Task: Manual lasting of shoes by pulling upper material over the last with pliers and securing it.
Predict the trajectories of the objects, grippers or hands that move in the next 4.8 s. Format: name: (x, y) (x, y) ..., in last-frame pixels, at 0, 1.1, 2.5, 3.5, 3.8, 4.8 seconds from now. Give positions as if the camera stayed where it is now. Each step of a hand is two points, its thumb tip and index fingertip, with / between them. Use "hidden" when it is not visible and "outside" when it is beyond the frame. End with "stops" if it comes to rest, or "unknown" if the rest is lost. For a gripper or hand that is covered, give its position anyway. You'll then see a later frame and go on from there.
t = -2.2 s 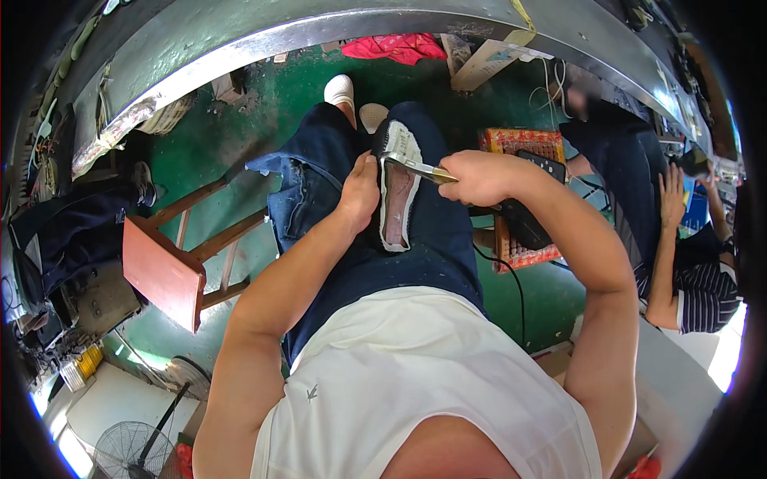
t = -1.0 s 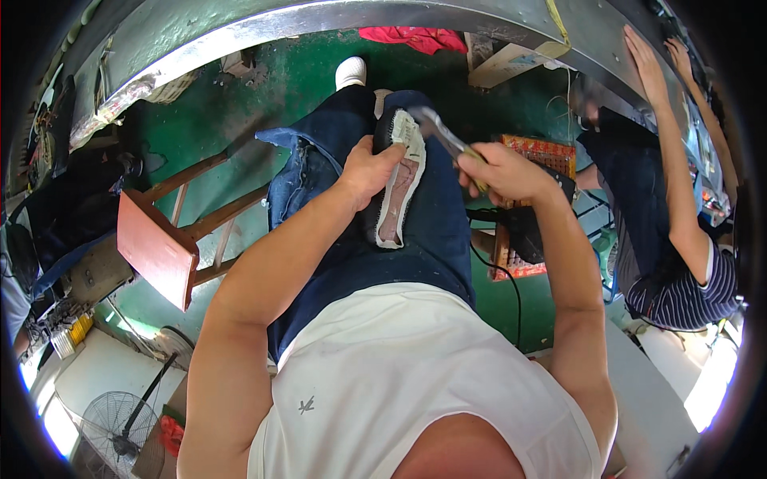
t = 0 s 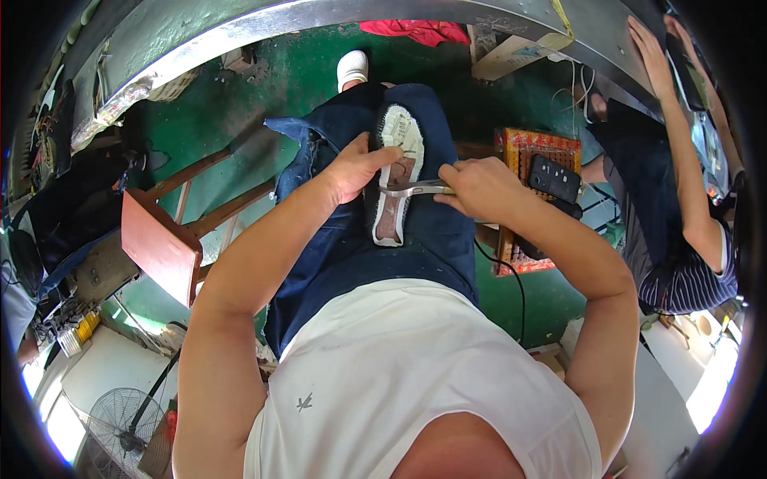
metal lasting pliers: (425, 187) (458, 199) (453, 182) outside outside outside
black shoe on a last: (394, 175) (402, 174) outside hidden outside outside
left hand: (402, 149)/(396, 142) (398, 201)/(363, 150) outside outside unknown
right hand: (443, 199)/(453, 182) (465, 224)/(473, 221) (454, 200)/(454, 209) outside outside outside

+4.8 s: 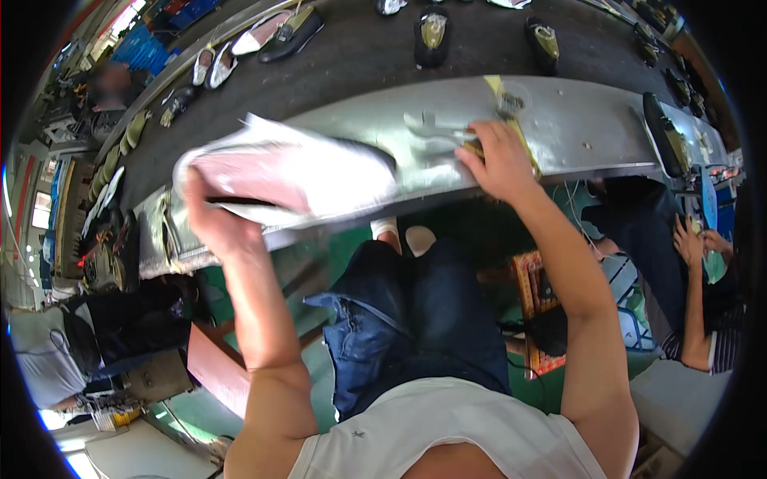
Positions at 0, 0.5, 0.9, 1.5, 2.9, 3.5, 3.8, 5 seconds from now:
metal lasting pliers: (448, 134) (449, 333) (448, 316) (445, 310) (471, 310) (447, 342) (442, 340) (432, 292)
black shoe on a last: (285, 175) (406, 341) (408, 342) (411, 338) (434, 343) (435, 335) (422, 336) (424, 329)
left hand: (197, 170)/(212, 145) (402, 295)/(396, 265) (403, 292)/(401, 266) (407, 288)/(396, 262) (425, 343)/(430, 319) (437, 357)/(409, 320) (400, 329)/(409, 316) (425, 335)/(423, 309)
right hand: (462, 152)/(473, 128) (452, 355)/(450, 352) (443, 334)/(442, 337) (460, 338)/(458, 325) (458, 337)/(461, 327) (481, 346)/(477, 332) (464, 349)/(467, 337) (439, 306)/(455, 301)

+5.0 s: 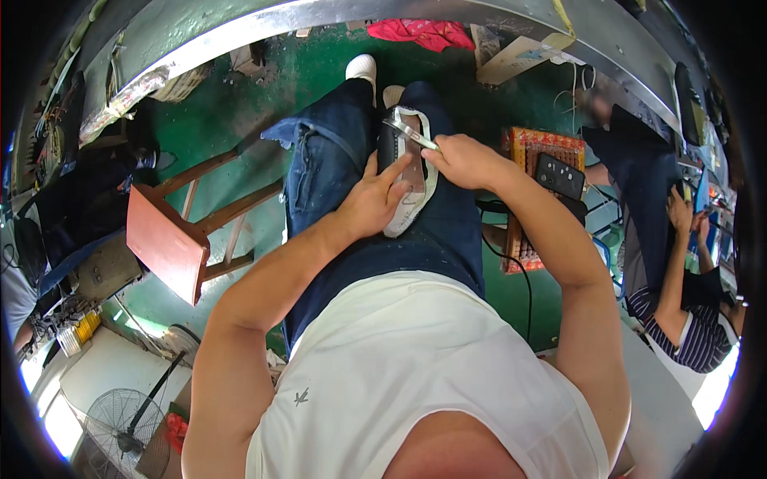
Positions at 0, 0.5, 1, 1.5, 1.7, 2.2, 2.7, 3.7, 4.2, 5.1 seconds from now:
metal lasting pliers: (417, 137) (441, 179) (469, 191) (433, 172) (417, 178) (434, 170) (443, 137) (439, 208) (421, 186) (573, 43)
black shoe on a last: (406, 168) (406, 169) (406, 171) (409, 174) (397, 173) (406, 171) (408, 172) (412, 167) (409, 160) outside
left hand: (401, 186)/(403, 155) (391, 202)/(379, 153) (411, 97)/(406, 93) (386, 162)/(390, 143) (372, 153)/(380, 138) (395, 157)/(379, 128) (398, 159)/(393, 131) (401, 183)/(382, 151) (397, 194)/(376, 156) outside
right hand: (424, 153)/(441, 155) (449, 195)/(453, 209) (471, 213)/(464, 210) (455, 199)/(463, 183) (427, 205)/(438, 199) (432, 201)/(437, 207) (446, 142)/(441, 162) (447, 219)/(454, 233) (438, 202)/(448, 201) (570, 70)/(572, 66)

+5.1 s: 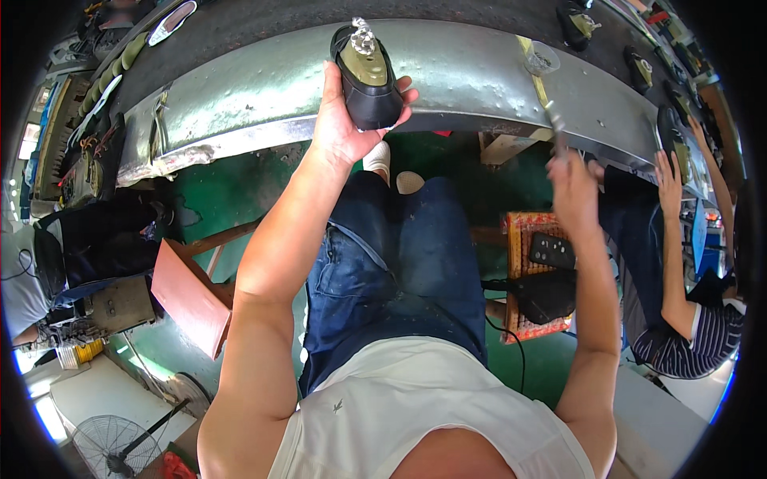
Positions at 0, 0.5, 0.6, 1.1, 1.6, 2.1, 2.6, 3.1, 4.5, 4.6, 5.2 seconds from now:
metal lasting pliers: (557, 134) (582, 87) (576, 87) (576, 89) (575, 94) (589, 81) (478, 254) (438, 206) (439, 234) (439, 234) (477, 231)
black shoe on a last: (367, 79) outside outside outside outside outside hidden hidden hidden hidden hidden
black shoe on a last: hidden hidden hidden outside outside (396, 204) (417, 263) (410, 267) (401, 260) (403, 257) (408, 260)
left hand: (326, 65)/(384, 62) outside outside outside outside (400, 253)/(378, 189) (439, 235)/(427, 199) (401, 256)/(425, 203) (402, 224)/(400, 187) (400, 217)/(397, 188) (422, 223)/(413, 193)
right hand: (554, 162)/(557, 155) (580, 95)/(593, 95) (578, 95)/(592, 95) (579, 101)/(592, 99) (574, 101)/(588, 98) (583, 96)/(598, 93) (467, 272)/(466, 264) (439, 243)/(441, 215) (438, 252)/(443, 254) (440, 251)/(437, 258) (467, 261)/(451, 252)

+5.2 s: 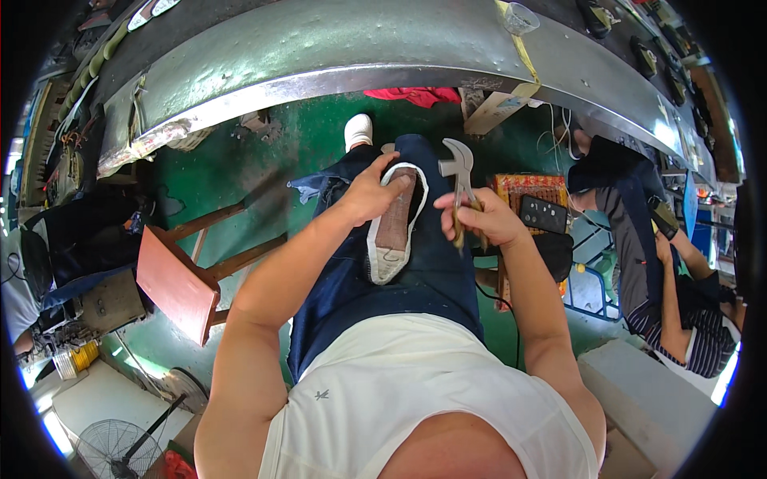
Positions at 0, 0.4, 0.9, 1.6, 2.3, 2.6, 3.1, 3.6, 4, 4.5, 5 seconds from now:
metal lasting pliers: (463, 186) (438, 195) (418, 198) (403, 191) (448, 243) (440, 242) (432, 223) (434, 233) (462, 232) (444, 205) (438, 258)
black shoe on a last: (393, 223) (399, 239) (397, 247) (391, 239) (408, 231) stops
left hand: (406, 183)/(395, 155) (389, 253)/(390, 198) (390, 268)/(379, 209) (402, 263)/(392, 198) (391, 239)/(379, 231) (387, 236)/(381, 242) (390, 203)/(405, 204) (407, 206)/(403, 197) (418, 207)/(406, 202) (420, 215)/(404, 206) (423, 213)/(410, 204)
right hand: (455, 217)/(437, 209) (421, 217)/(416, 207) (403, 222)/(399, 210) (391, 213)/(389, 202) (451, 266)/(447, 261) (446, 268)/(449, 268) (441, 245)/(453, 240) (428, 252)/(435, 262) (457, 244)/(455, 256) (445, 218)/(454, 234) (448, 272)/(460, 268)

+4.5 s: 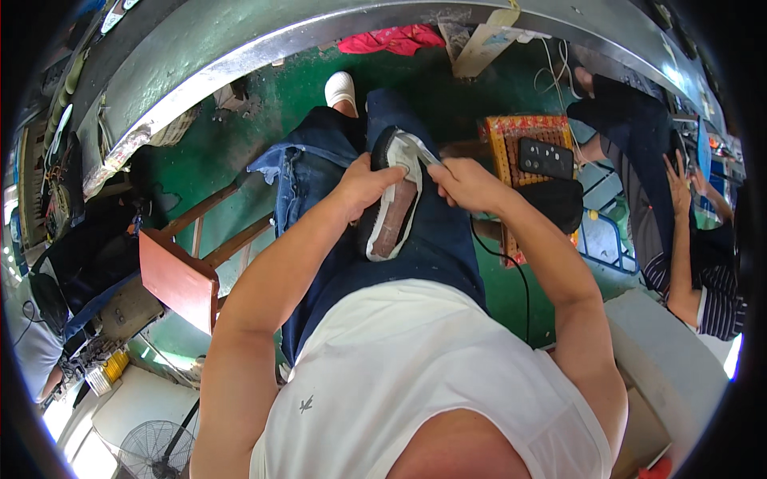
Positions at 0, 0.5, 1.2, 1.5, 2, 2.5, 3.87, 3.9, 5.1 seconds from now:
metal lasting pliers: (428, 157) (428, 217) (420, 187) (409, 217) (462, 189) (421, 208) (393, 215) (393, 216) (391, 155)
black shoe on a last: (394, 194) (393, 195) (394, 194) (397, 189) (379, 175) (381, 175) (377, 181) (376, 182) (372, 187)
left hand: (403, 170)/(387, 162) (406, 169)/(393, 160) (393, 222)/(357, 173) (388, 222)/(360, 169) (281, 150)/(349, 139) (389, 218)/(361, 183) (337, 184)/(357, 175) (338, 184)/(356, 176) (360, 204)/(339, 178)
right hand: (430, 172)/(444, 188) (439, 232)/(454, 226) (426, 203)/(441, 204) (421, 231)/(438, 226) (468, 189)/(453, 209) (443, 232)/(432, 203) (407, 232)/(409, 219) (410, 233)/(412, 219) (400, 176)/(420, 178)

